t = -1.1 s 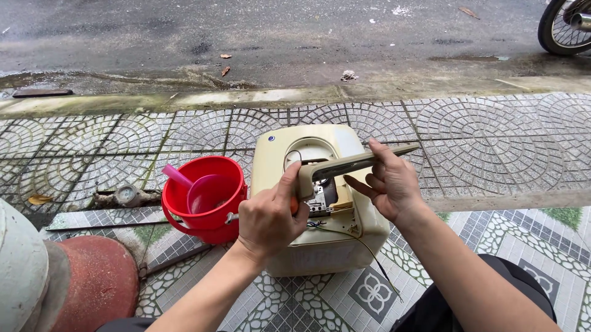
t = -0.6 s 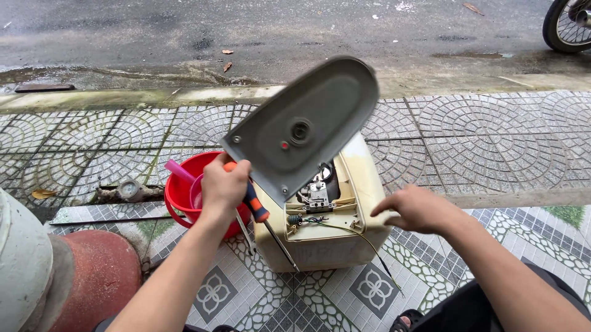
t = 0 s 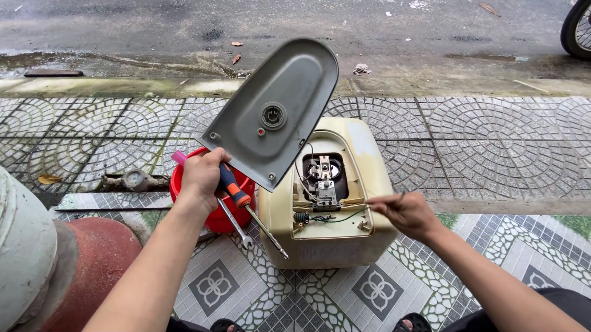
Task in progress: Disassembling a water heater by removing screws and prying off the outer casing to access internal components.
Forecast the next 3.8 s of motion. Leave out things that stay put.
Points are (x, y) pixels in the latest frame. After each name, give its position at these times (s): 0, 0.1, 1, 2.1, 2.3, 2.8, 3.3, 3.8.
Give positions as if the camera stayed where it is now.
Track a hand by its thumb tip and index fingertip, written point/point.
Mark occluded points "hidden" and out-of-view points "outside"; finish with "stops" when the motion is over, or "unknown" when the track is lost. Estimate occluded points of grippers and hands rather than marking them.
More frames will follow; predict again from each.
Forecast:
gray plastic cover panel: (274, 113) (277, 119) (277, 121) (279, 144) (269, 149) (220, 167) (216, 171) (216, 171)
orange-and-blue screwdriver and wrench: (239, 198) (241, 199) (238, 203) (246, 207) (241, 209) (208, 216) (203, 199) (300, 121)
left hand: (228, 156)/(224, 164) (230, 159)/(226, 165) (230, 158)/(225, 161) (241, 168)/(238, 172) (232, 176)/(231, 182) (196, 195)/(193, 200) (184, 167)/(179, 179) (324, 104)/(305, 116)
right hand: (372, 209)/(367, 206) (365, 188)/(364, 192) (346, 167)/(342, 166) (332, 173)/(336, 175) (331, 173)/(334, 176) (333, 175)/(332, 175) (334, 175)/(338, 178) (334, 175)/(332, 176)

